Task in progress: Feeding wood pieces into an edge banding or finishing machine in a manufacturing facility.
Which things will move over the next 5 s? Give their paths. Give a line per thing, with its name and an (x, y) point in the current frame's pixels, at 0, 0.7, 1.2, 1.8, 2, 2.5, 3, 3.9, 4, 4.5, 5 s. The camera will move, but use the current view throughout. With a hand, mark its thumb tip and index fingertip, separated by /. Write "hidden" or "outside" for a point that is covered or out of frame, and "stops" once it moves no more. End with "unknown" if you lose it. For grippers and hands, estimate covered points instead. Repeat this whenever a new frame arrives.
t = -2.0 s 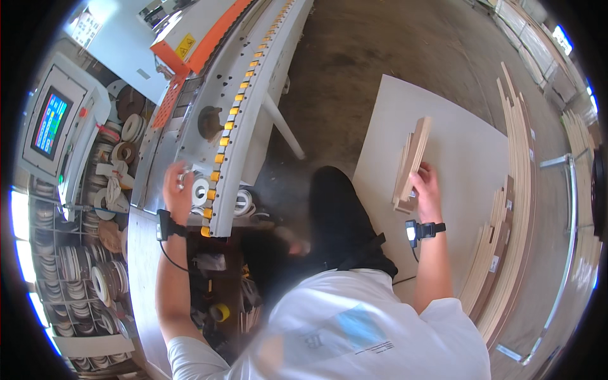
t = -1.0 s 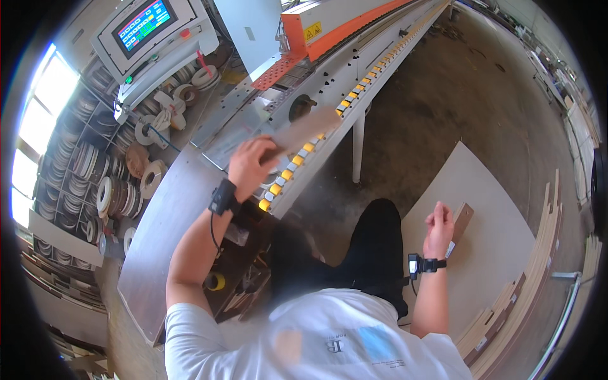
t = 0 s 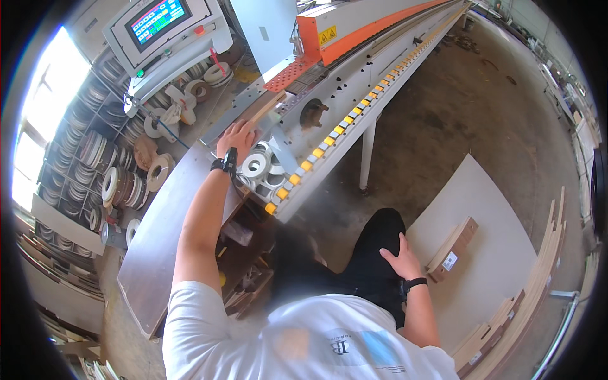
short brown wood strip: (260, 110) (279, 95) hidden hidden hidden hidden hidden hidden hidden hidden hidden
short brown wood strip: (452, 250) (452, 250) (452, 250) (457, 247) (457, 247) (405, 203) (355, 207) (349, 216) (344, 204) (265, 119) (258, 110)
left hand: (250, 130)/(249, 118) (279, 119)/(266, 107) (289, 104)/(282, 87) (268, 134)/(267, 117) (264, 142)/(263, 126) (362, 243)/(360, 220) (333, 247)/(327, 234) (312, 246)/(317, 227) (301, 231)/(304, 213) (245, 141)/(246, 130) (241, 128)/(242, 120)
right hand: (382, 248)/(403, 231) (384, 256)/(404, 238) (404, 279)/(412, 272) (446, 247)/(460, 255) (445, 248)/(461, 253) (385, 219)/(397, 197) (365, 184)/(369, 178) (435, 180)/(430, 179) (434, 191)/(425, 196) (378, 234)/(378, 226) (378, 231)/(379, 225)

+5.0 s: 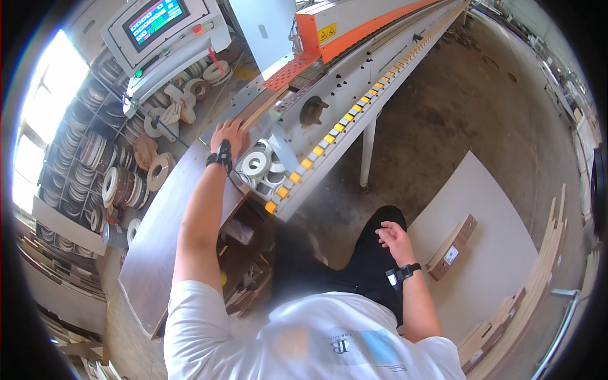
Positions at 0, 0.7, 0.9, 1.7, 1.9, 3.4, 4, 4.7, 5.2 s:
short brown wood strip: (259, 108) (276, 97) (290, 88) hidden hidden hidden hidden hidden hidden
short brown wood strip: (452, 247) (452, 247) (452, 247) (459, 246) (460, 239) (349, 191) (272, 111) (260, 105) (288, 89)
left hand: (242, 127)/(243, 118) (279, 122)/(263, 108) (293, 109)/(280, 96) (257, 137)/(255, 121) (257, 142)/(256, 128) (318, 184)/(322, 179) (254, 137)/(251, 129) (253, 136)/(249, 123) (286, 113)/(274, 101)
right hand: (380, 229)/(381, 223) (385, 228)/(383, 223) (387, 230)/(385, 226) (445, 252)/(462, 253) (448, 251)/(461, 250) (385, 204)/(386, 194) (363, 244)/(366, 233) (374, 233)/(369, 236) (390, 221)/(380, 223)

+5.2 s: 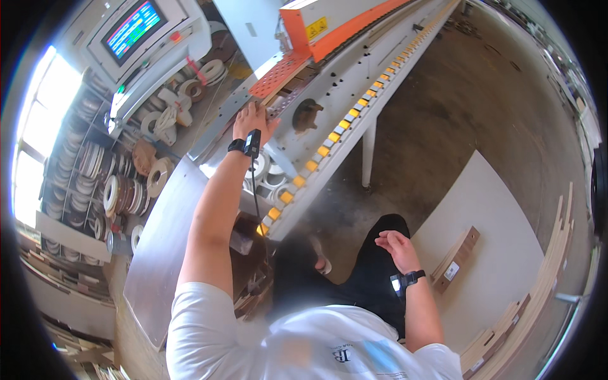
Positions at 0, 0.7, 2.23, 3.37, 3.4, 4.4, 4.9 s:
short brown wood strip: (456, 260) (462, 257) (292, 174) (249, 116) (251, 113) hidden hidden
left hand: (276, 119)/(262, 106) (254, 134)/(246, 119) (267, 194)/(260, 178) (244, 148)/(237, 136) (247, 144)/(239, 133) (248, 234)/(250, 232) (257, 220)/(254, 217)
right hand: (390, 230)/(380, 232) (447, 254)/(467, 252) (402, 215)/(394, 231) (389, 226)/(385, 225) (389, 226)/(385, 225) (396, 225)/(389, 222) (402, 224)/(392, 229)

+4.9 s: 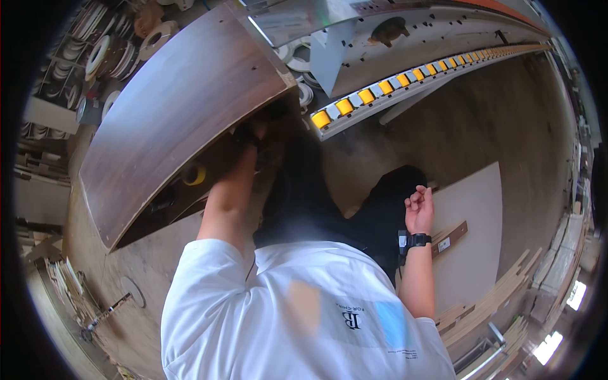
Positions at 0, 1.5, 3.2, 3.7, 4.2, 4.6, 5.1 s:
short brown wood strip: (447, 239) (447, 239) (439, 185) (401, 141) (402, 155) (354, 26) outside
left hand: (268, 108)/(265, 104) (279, 138)/(279, 130) (370, 185)/(383, 171) (381, 198)/(383, 173) (350, 166)/(364, 145) (316, 42)/(319, 27) (311, 2)/outside
right hand: (429, 186)/(418, 185) (437, 189)/(428, 185) (424, 218)/(446, 203) (381, 182)/(388, 150) (480, 177)/(481, 160) (424, 180)/(415, 178) (423, 180)/(417, 175)

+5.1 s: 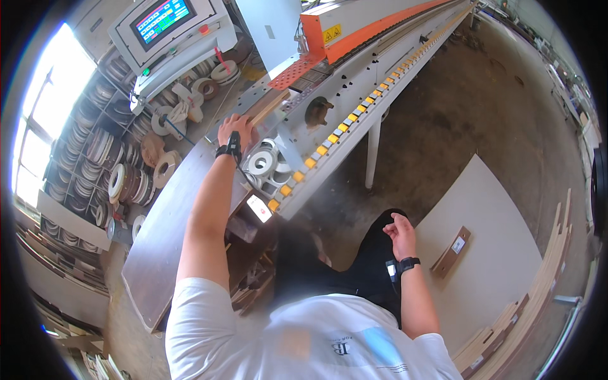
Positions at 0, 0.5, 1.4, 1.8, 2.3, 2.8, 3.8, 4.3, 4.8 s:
short brown wood strip: (452, 252) (452, 252) (452, 252) (452, 251) (428, 214) (366, 213) (262, 109) (262, 111) (293, 86)
left hand: (249, 123)/(248, 117) (275, 129)/(262, 114) (277, 125)/(274, 105) (263, 145)/(261, 124) (333, 214)/(338, 199) (329, 236)/(326, 220) (247, 125)/(247, 122) (255, 141)/(249, 131) (291, 111)/(279, 99)
right hand: (397, 215)/(391, 213) (395, 216)/(389, 214) (420, 225)/(417, 222) (442, 257)/(459, 259) (409, 226)/(424, 205) (417, 196)/(417, 189) (386, 215)/(382, 212) (391, 217)/(384, 224) (398, 218)/(389, 221)

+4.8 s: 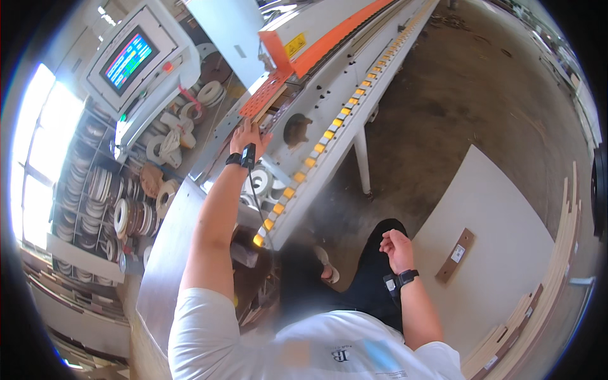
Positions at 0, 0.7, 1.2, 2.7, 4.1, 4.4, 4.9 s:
short brown wood strip: (455, 256) (457, 250) (448, 219) (237, 158) (266, 108) hidden hidden
left hand: (269, 133)/(255, 122) (244, 160)/(237, 141) (258, 188)/(257, 175) (227, 179)/(224, 170) (271, 130)/(260, 120) (263, 126)/(259, 116) (241, 147)/(236, 132)
right hand: (393, 229)/(385, 234) (437, 244)/(452, 244) (436, 229)/(444, 224) (385, 217)/(379, 217) (385, 223)/(383, 219) (382, 219)/(378, 217) (444, 260)/(440, 259)

